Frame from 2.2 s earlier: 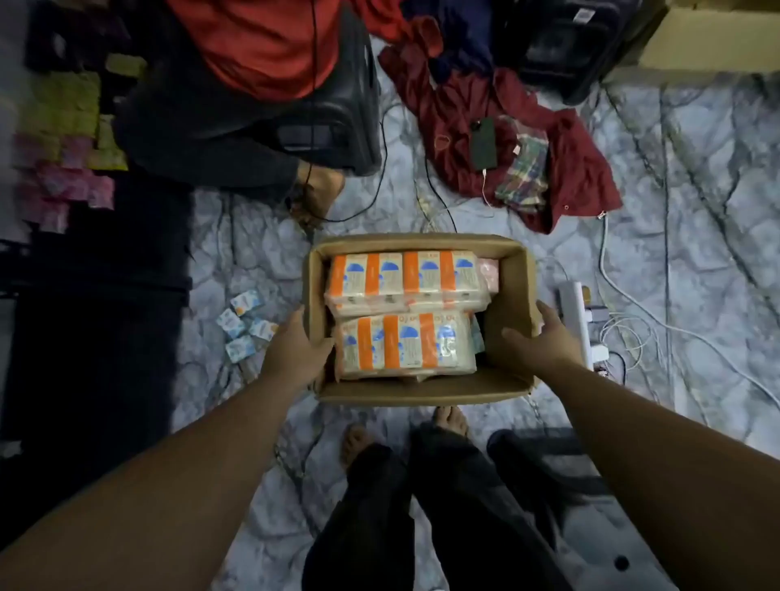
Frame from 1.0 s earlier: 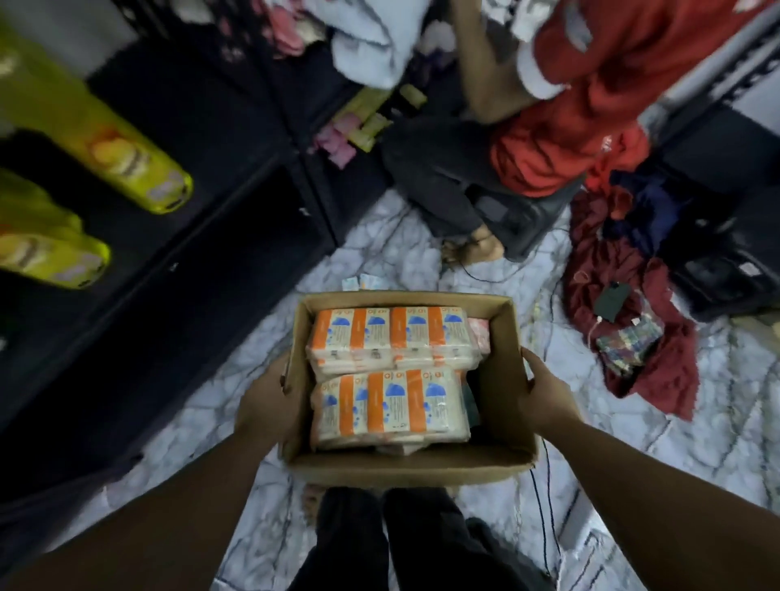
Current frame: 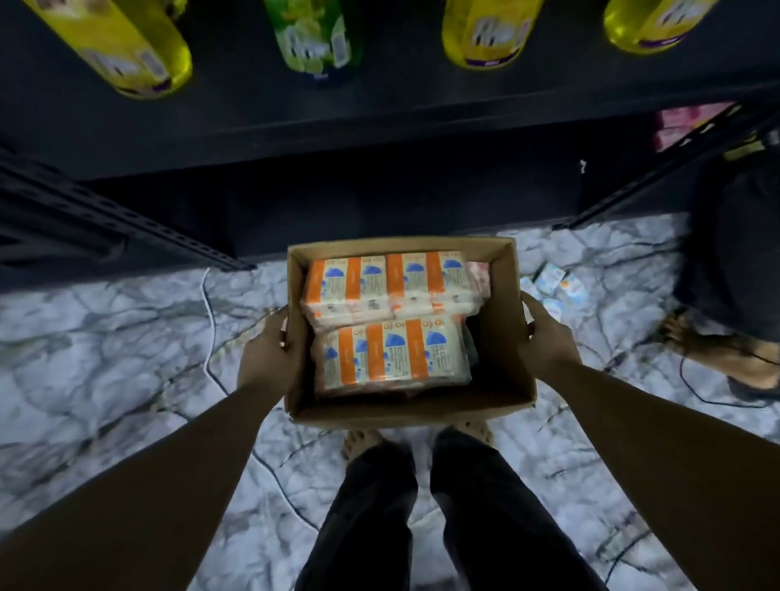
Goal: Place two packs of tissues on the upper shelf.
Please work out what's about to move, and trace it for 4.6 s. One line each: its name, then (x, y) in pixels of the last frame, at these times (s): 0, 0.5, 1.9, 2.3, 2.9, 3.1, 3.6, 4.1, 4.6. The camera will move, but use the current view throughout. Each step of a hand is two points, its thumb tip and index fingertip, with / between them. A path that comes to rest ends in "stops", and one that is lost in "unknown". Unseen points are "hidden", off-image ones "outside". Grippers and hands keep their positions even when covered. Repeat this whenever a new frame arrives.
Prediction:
orange and white tissue pack: (390, 286) (390, 286) (350, 245) hidden hidden hidden hidden hidden hidden
orange and white tissue pack: (391, 355) (391, 355) (442, 358) hidden hidden hidden hidden hidden hidden
left hand: (300, 321)/(289, 309) (299, 333)/(285, 310) (337, 322)/(311, 220) unknown
right hand: (528, 334)/(520, 294) (492, 325)/(509, 305) (511, 364)/(525, 293) unknown

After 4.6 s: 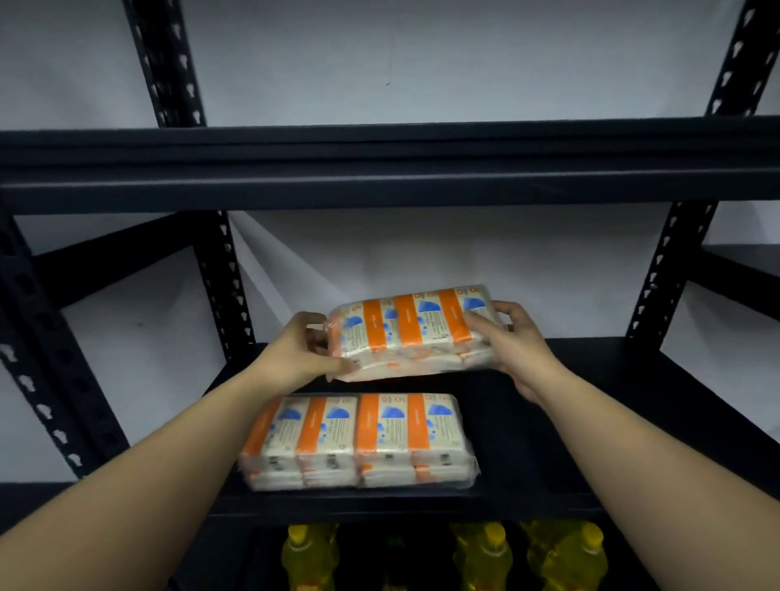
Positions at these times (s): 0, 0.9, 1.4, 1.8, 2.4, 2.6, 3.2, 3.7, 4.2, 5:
orange and white tissue pack: (357, 440) (357, 440) (361, 440) (361, 441) (356, 443) (358, 444) (470, 434) (608, 418) (644, 400) (667, 381)
orange and white tissue pack: (414, 331) (398, 343) stops
left hand: (352, 370)/(327, 322) (353, 354)/(335, 330) (321, 481)/(345, 385) (314, 481)/(327, 399) (274, 473)/(279, 411) (272, 480)/(275, 417) (389, 451)/(391, 399) (522, 411)/(523, 373) (558, 369)/(555, 351) (641, 384)/(609, 353)
right hand: (461, 315)/(481, 305) (430, 354)/(451, 334) (396, 469)/(383, 393) (409, 475)/(389, 411) (422, 477)/(435, 409) (426, 482)/(438, 414) (557, 481)/(561, 425) (705, 479)/(714, 431) (728, 461)/(748, 434) (705, 430)/(725, 400)

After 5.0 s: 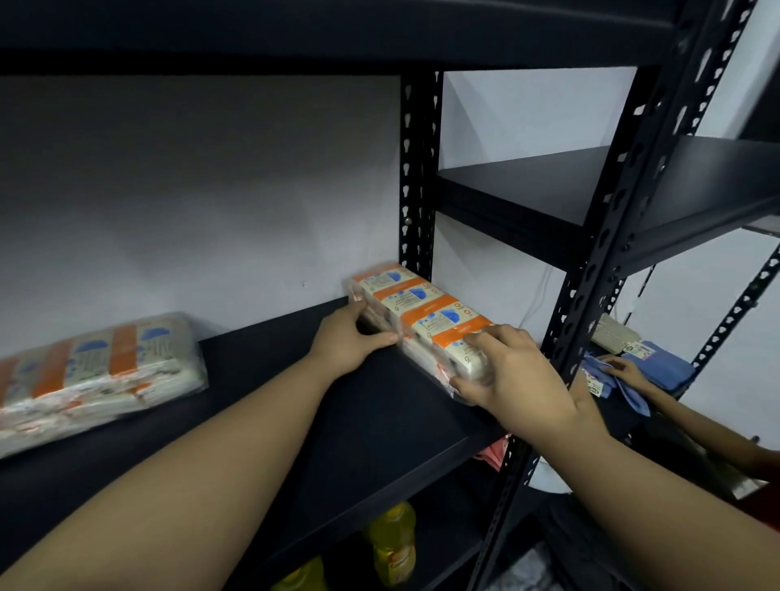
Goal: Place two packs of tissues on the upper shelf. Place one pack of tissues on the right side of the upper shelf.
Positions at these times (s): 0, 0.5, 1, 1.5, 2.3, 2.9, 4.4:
orange and white tissue pack: (423, 325) (432, 311) (432, 309) (434, 317) stops
left hand: (400, 337)/(376, 306) (409, 322)/(394, 293) (411, 321)/(391, 295) (386, 415)/(367, 379) outside outside outside
right hand: (453, 374)/(466, 333) (453, 353)/(468, 317) (455, 349)/(471, 309) (433, 422)/(444, 386) outside outside outside

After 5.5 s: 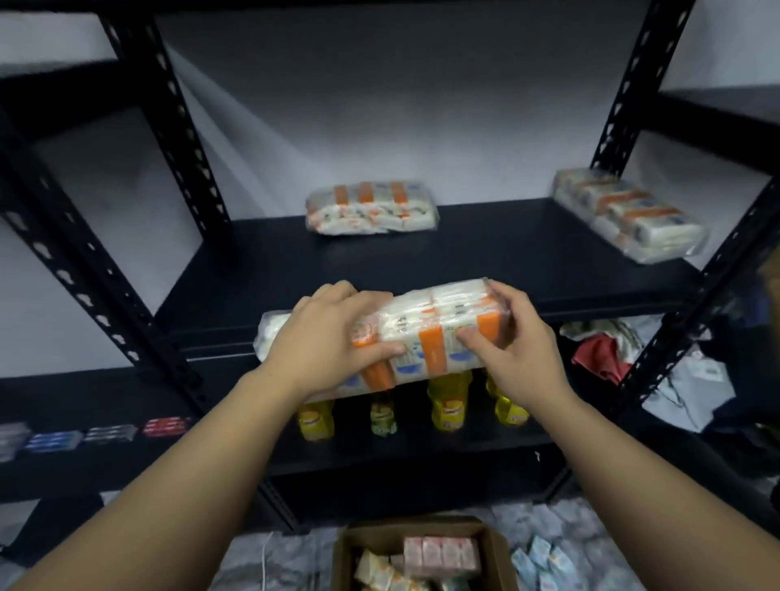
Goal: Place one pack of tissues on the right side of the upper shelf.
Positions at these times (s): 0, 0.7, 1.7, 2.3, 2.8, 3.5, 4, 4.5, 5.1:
orange and white tissue pack: (384, 341) (355, 266) (378, 254) (370, 260) (370, 259) (364, 264) (381, 253) (515, 210) (628, 177)
left hand: (401, 346)/(391, 292) (381, 262)/(355, 227) (353, 279)/(339, 237) (342, 281)/(342, 235) (305, 281)/(303, 247) (291, 291)/(294, 258) (305, 267)/(307, 251) (424, 216)/(425, 202) (541, 165)/(544, 152)
right hand: (463, 334)/(486, 286) (432, 250)/(448, 222) (402, 265)/(396, 229) (408, 276)/(397, 235) (432, 273)/(431, 236) (441, 279)/(442, 247) (463, 269)/(467, 247) (598, 235)/(611, 213) (683, 207)/(699, 192)

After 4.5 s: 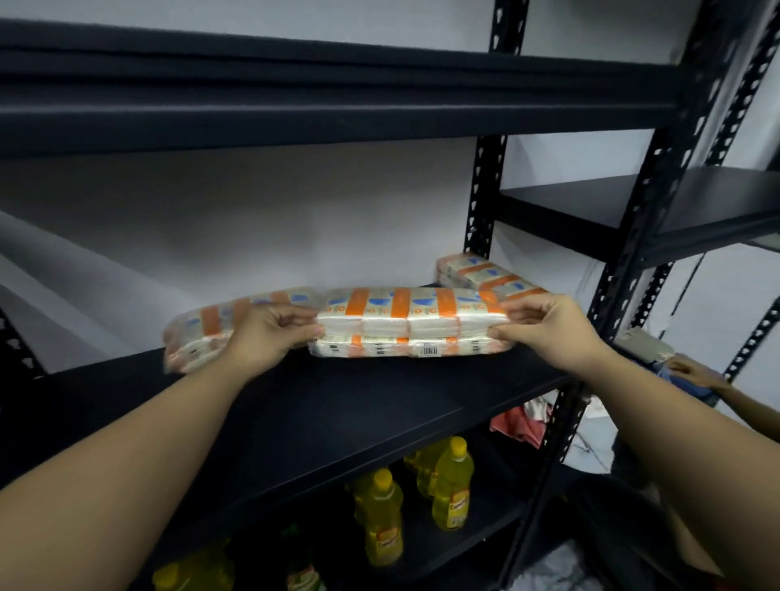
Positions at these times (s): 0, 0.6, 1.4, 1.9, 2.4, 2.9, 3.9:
orange and white tissue pack: (232, 327) (232, 327) (232, 327) (232, 327) (232, 327) (232, 327) (314, 351)
orange and white tissue pack: (411, 322) (499, 272) (516, 271) (513, 266) (514, 267) (506, 273) (506, 273)
left hand: (315, 337)/(314, 319) (422, 261)/(423, 248) (452, 250)/(446, 250) (472, 260)/(458, 252) (477, 263)/(463, 252) (439, 280)/(425, 263) (278, 373)/(248, 319)
right hand: (494, 338)/(498, 312) (552, 297)/(560, 283) (544, 304)/(560, 284) (539, 299)/(555, 278) (538, 300)/(555, 280) (510, 312)/(527, 294) (338, 378)/(360, 314)

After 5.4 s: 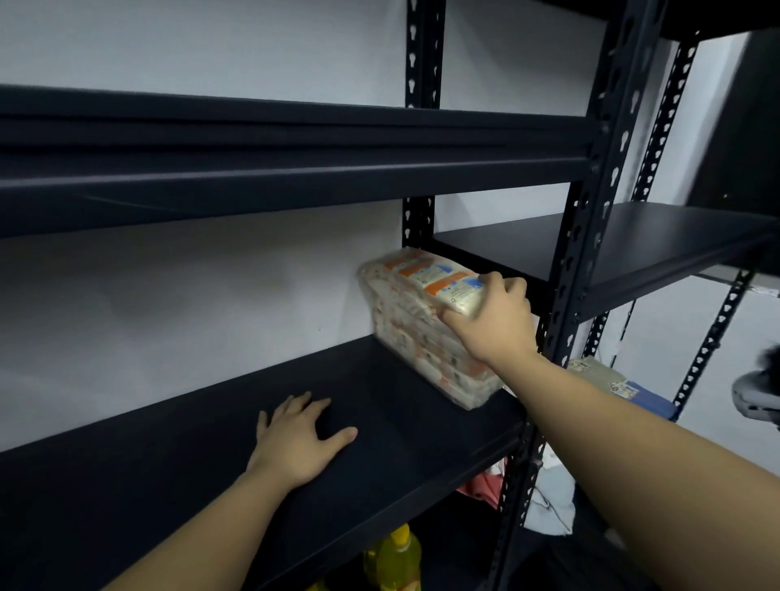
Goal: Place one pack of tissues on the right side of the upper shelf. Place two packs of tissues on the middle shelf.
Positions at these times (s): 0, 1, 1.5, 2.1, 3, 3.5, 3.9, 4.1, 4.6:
left hand: (354, 426)/(328, 395) (349, 432)/(326, 402) (267, 557)/(246, 509) outside outside outside outside outside outside
right hand: (438, 309)/(478, 283) (442, 308)/(485, 267) (320, 534)/(335, 464) outside outside outside outside outside outside

